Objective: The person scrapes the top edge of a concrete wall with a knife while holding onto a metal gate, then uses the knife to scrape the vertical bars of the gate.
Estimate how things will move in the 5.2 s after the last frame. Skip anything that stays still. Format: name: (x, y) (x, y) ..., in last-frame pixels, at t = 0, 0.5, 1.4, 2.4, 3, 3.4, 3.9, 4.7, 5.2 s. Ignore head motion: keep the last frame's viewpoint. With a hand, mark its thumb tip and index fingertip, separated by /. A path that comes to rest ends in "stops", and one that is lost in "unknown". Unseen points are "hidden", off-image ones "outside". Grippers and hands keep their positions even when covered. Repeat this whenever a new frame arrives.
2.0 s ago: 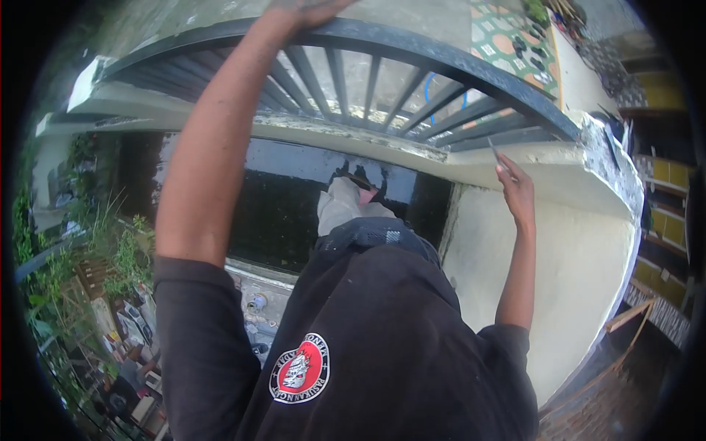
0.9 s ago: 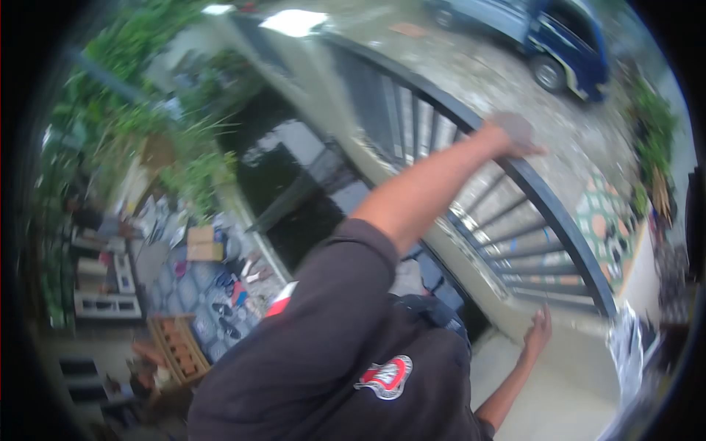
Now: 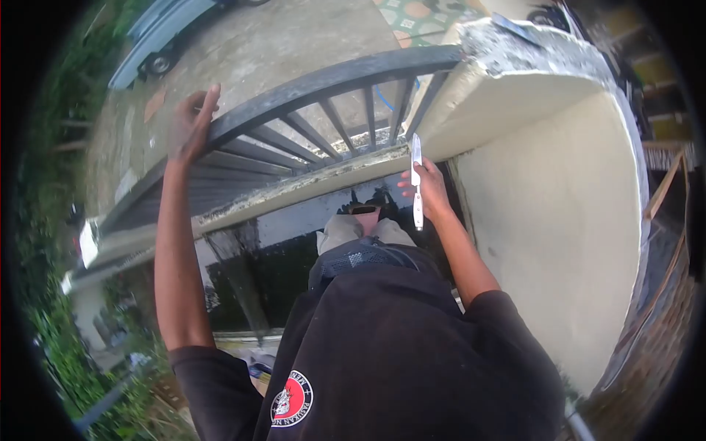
white-handled knife: (417, 182) (364, 160) (352, 130) (351, 131) (350, 132) (353, 136) (357, 133) (360, 130) (357, 127)
left hand: (218, 88)/(213, 101) (421, 94)/(405, 46) (415, 87)/(404, 39) (417, 85)/(401, 38) (415, 88)/(399, 41) (417, 87)/(401, 41) (417, 87)/(397, 52) (421, 87)/(398, 52) (436, 66)/(399, 59)
right hand: (416, 164)/(410, 159) (383, 139)/(374, 140) (382, 114)/(367, 117) (383, 116)/(363, 117) (378, 115)/(362, 120) (381, 119)/(364, 124) (385, 117)/(367, 121) (384, 114)/(367, 118) (383, 108)/(365, 113)

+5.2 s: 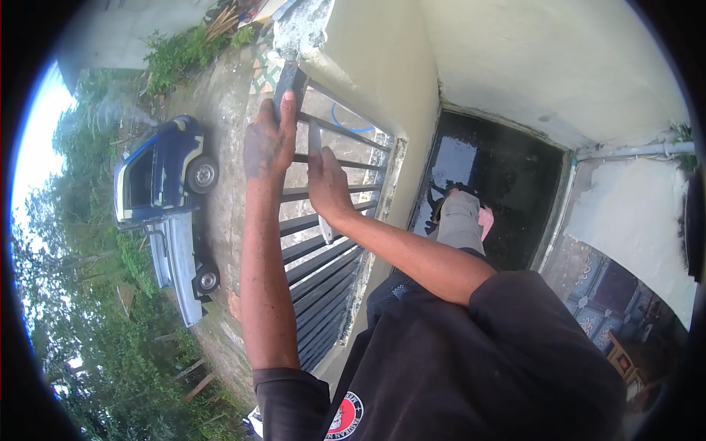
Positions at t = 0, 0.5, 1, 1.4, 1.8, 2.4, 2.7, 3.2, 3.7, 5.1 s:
white-handled knife: (321, 180) (318, 180) (315, 178) (319, 177) (317, 181) (322, 177) (327, 172) (323, 176) (468, 159) (376, 142)
left hand: (289, 93)/(280, 117) (284, 89)/(282, 108) (279, 88)/(284, 115) (274, 89)/(285, 114) (277, 87)/(284, 112) (279, 91)/(283, 119) (279, 92)/(283, 118) (281, 90)/(282, 114) (242, 221)/(239, 225) (230, 272)/(209, 256)
right hand: (314, 150)/(315, 167) (314, 150)/(314, 166) (309, 150)/(311, 165) (314, 147)/(310, 163) (310, 150)/(312, 165) (317, 147)/(318, 159) (323, 146)/(321, 161) (315, 148)/(317, 160) (454, 140)/(459, 148) (377, 146)/(366, 133)

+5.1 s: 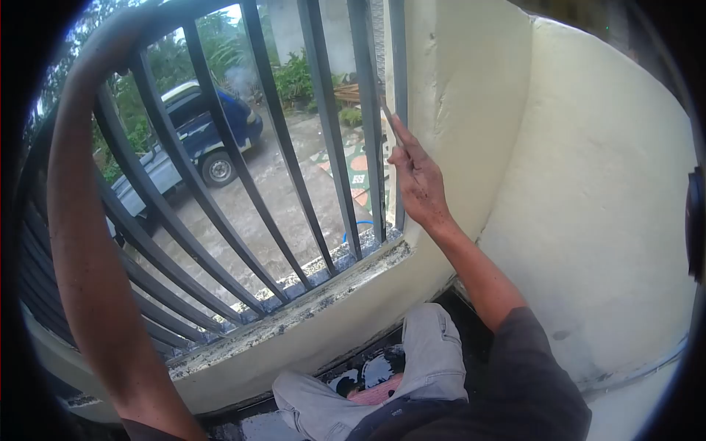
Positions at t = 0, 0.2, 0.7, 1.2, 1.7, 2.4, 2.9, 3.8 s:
white-handled knife: (399, 141) (387, 67) (385, 56) (377, 52) (378, 57) (383, 35) (384, 28) (383, 26)
left hand: (128, 38)/outside (131, 32)/outside outside/(140, 41) outside (278, 45)/(281, 67) stops
right hand: (396, 147)/(397, 115) (381, 78)/(387, 46) (381, 56)/(379, 27) (376, 54)/(375, 24) (376, 61)/(372, 31) (382, 41)/(378, 15) (389, 42)/(380, 13) (384, 36)/(376, 7)

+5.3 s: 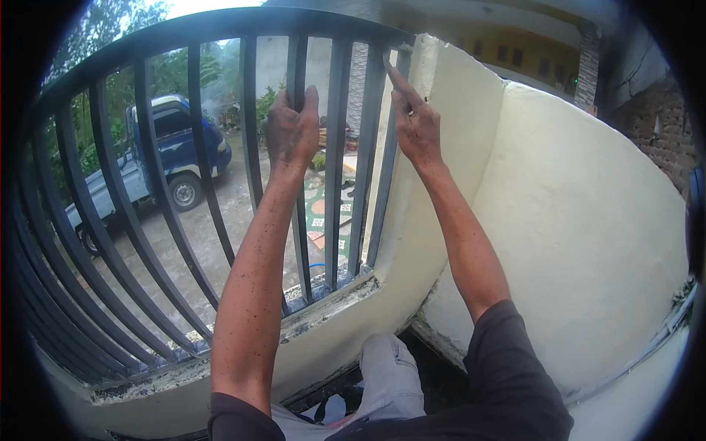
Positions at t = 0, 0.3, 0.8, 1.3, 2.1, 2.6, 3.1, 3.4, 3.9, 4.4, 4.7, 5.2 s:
white-handled knife: (396, 92) (395, 86) (393, 103) (397, 80) (396, 76) (398, 80) (396, 89) (392, 83) (411, 77) (397, 99) (405, 94) (396, 94)
right hand: (395, 95)/(395, 71) (394, 96)/(394, 70) (391, 106)/(392, 79) (397, 82)/(398, 61) (395, 70)/(400, 53) (400, 60)/(400, 51) (401, 64)/(405, 51) (398, 60)/(403, 46) (414, 55)/(416, 46) (393, 75)/(397, 58) (411, 74)/(413, 67) (395, 75)/(406, 57)

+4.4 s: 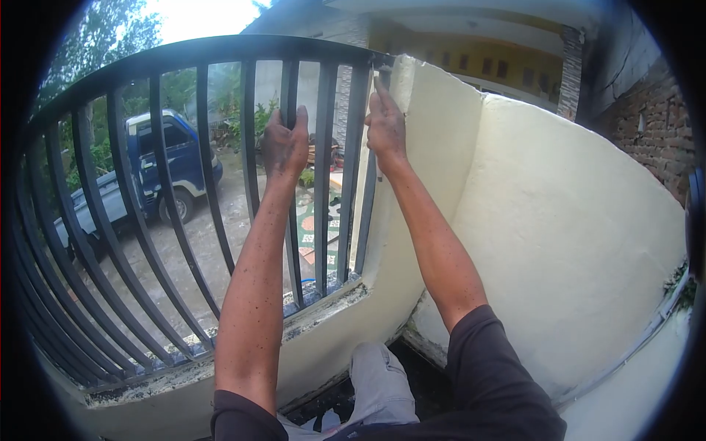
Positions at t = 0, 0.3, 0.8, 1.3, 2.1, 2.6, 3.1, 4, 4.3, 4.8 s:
white-handled knife: (377, 116) (385, 111) (376, 111) (369, 116) (385, 104) (382, 104) (392, 104) (386, 104) (394, 102) (392, 101)
right hand: (373, 95)/(377, 79) (390, 93)/(393, 86) (375, 94)/(385, 78) (369, 110)/(377, 94) (387, 92)/(390, 81) (384, 101)/(386, 91) (391, 99)/(393, 91) (385, 102)/(389, 93) (389, 102)/(386, 97) (393, 97)/(390, 88)

